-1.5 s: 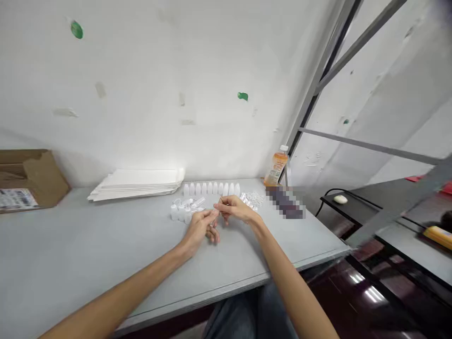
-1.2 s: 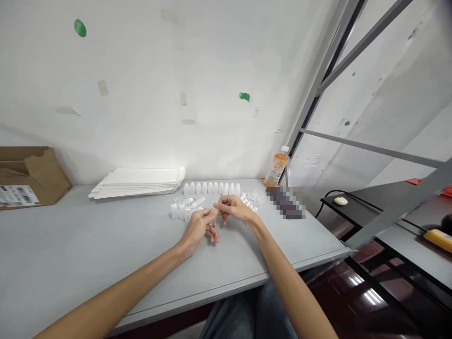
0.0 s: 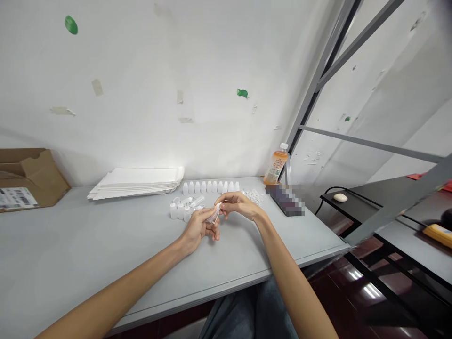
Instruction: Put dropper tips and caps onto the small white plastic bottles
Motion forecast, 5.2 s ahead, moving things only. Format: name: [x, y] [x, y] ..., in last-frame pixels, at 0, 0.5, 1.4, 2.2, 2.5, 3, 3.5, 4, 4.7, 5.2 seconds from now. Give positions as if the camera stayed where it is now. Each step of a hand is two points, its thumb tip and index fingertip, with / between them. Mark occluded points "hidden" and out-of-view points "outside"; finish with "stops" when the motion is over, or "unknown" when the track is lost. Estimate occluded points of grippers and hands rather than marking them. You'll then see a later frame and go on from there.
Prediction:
small white bottle cap: hidden hidden hidden hidden hidden hidden hidden hidden [239, 199] [222, 203]
left hand: [218, 206]/[220, 215] [221, 207]/[221, 217] [211, 200]/[217, 219] [220, 208]/[213, 205] [217, 205]/[215, 214] [220, 206]/[216, 208] [216, 204]/[219, 214] [219, 206]/[220, 216] [219, 206]/[221, 216] [222, 212]/[222, 212]
right hand: [221, 207]/[215, 206] [217, 203]/[217, 208] [220, 202]/[217, 202] [218, 200]/[224, 207] [219, 200]/[221, 205] [220, 201]/[218, 202] [234, 189]/[233, 184] [242, 194]/[241, 193] [239, 199]/[238, 197] [222, 201]/[225, 210]

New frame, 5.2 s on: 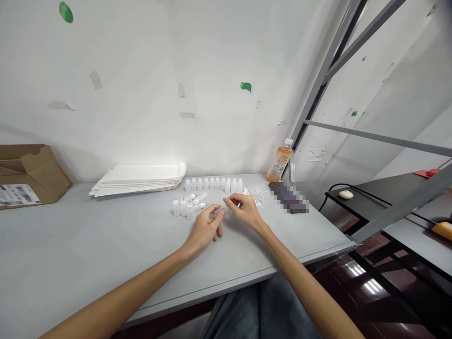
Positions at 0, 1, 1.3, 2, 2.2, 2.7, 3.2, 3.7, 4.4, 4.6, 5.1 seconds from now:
small white plastic bottle: [220, 211] [225, 207] [227, 209] [228, 211] [228, 212] [227, 207] [221, 208] [215, 197] hidden hidden hidden
small white bottle cap: [226, 201] [230, 204] [231, 206] [233, 208] [233, 209] [232, 205] [226, 204] [219, 193] hidden hidden hidden
left hand: [226, 210]/[225, 209] [227, 207]/[224, 221] [229, 210]/[223, 225] [230, 212]/[226, 223] [230, 212]/[227, 223] [228, 210]/[228, 216] [226, 211]/[224, 205] [218, 202]/[220, 191] [184, 175]/[189, 174] [179, 173]/[185, 171] [185, 176]/[190, 175]

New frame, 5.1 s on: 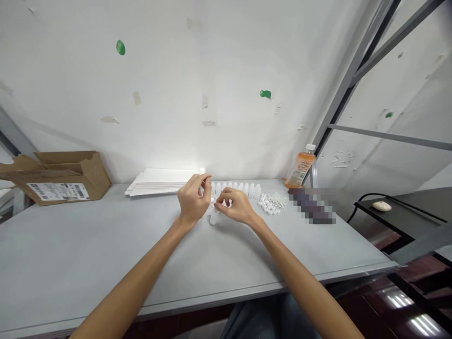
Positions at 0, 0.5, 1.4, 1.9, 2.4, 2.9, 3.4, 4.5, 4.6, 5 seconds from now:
small white plastic bottle: [215, 209] [235, 211] [231, 208] stops
left hand: [208, 180]/[212, 179] [240, 213]/[236, 211] [237, 203]/[236, 214] [239, 202]/[236, 213] [239, 202]/[237, 211] [238, 201]/[237, 210] [240, 202]/[238, 210] [237, 209]/[238, 205] stops
right hand: [218, 204]/[219, 207] [239, 205]/[239, 208] [237, 200]/[238, 204] [238, 198]/[238, 202] [239, 198]/[238, 202] [240, 197]/[235, 201] [242, 197]/[238, 201] [236, 199]/[244, 214] stops

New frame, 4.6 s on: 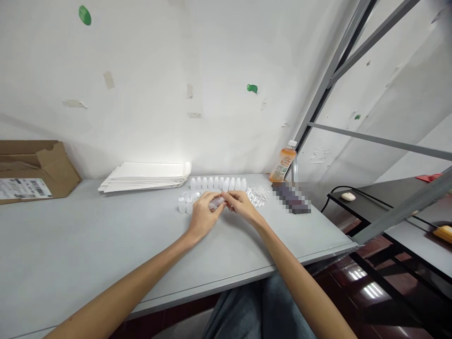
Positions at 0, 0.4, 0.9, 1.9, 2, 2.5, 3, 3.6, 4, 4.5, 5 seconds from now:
small white plastic bottle: [217, 202] [216, 203] [220, 204] [221, 206] [220, 205] [221, 205] [221, 206] [221, 206] [220, 205] [221, 208] [225, 206]
small white bottle cap: hidden hidden hidden hidden hidden hidden hidden [244, 198] [227, 202] [227, 207] [230, 204]
left hand: [223, 202]/[224, 197] [224, 200]/[225, 200] [225, 197]/[224, 209] [221, 194]/[223, 209] [220, 194]/[223, 208] [220, 194]/[222, 207] [221, 195]/[224, 209] [222, 195]/[224, 209] [223, 199]/[223, 205] [224, 199]/[221, 204] [227, 198]/[225, 204]
right hand: [222, 192]/[229, 206] [222, 194]/[227, 205] [225, 199]/[228, 208] [227, 205]/[224, 203] [227, 205]/[222, 202] [227, 203]/[225, 200] [258, 185]/[260, 183] [246, 200]/[243, 198] [229, 201]/[226, 202] [226, 209]/[225, 210] [231, 204]/[233, 209]

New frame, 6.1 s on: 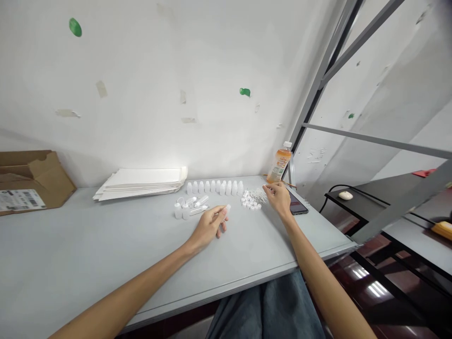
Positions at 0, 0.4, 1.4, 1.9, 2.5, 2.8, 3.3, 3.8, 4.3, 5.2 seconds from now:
small white plastic bottle: [225, 210] [225, 209] [211, 189] hidden hidden hidden hidden hidden hidden hidden
small white plastic bottle: hidden hidden hidden hidden hidden [204, 203] [209, 196] [219, 199] [218, 208] [219, 212]
small white bottle cap: [228, 207] [228, 207] [214, 184] hidden hidden hidden hidden hidden hidden hidden
left hand: [229, 210]/[232, 212] [229, 209]/[231, 211] [211, 193]/[215, 185] [188, 178]/[191, 181] [184, 175]/[187, 178] [184, 174]/[187, 178] [189, 177]/[193, 181] [219, 208]/[219, 204] [218, 213]/[219, 208] [219, 215]/[219, 215]
right hand: [265, 186]/[264, 188] [265, 189]/[263, 191] [223, 175]/[223, 175] [217, 185]/[216, 184] [209, 195]/[202, 194] [210, 204]/[201, 203] [211, 199]/[208, 195] [222, 203]/[220, 195] [223, 200]/[224, 204] [228, 209]/[222, 209]

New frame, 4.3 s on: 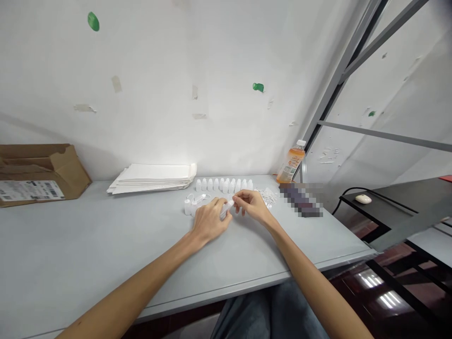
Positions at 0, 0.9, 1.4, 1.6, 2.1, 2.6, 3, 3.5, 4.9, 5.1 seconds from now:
left hand: [227, 211]/[228, 206] [228, 213]/[228, 213] [229, 211]/[228, 212] [230, 211]/[229, 212] [230, 211]/[229, 208] [231, 210]/[232, 209] [232, 212]/[231, 205] [232, 209]/[231, 206] [235, 209]/[233, 209] [233, 204]/[232, 217]
right hand: [233, 198]/[234, 203] [237, 208]/[231, 207] [236, 205]/[232, 206] [238, 204]/[233, 204] [240, 200]/[236, 202] [234, 205]/[233, 208] [235, 203]/[236, 209] [235, 203]/[236, 211] [238, 199]/[241, 209] [238, 200]/[240, 207]

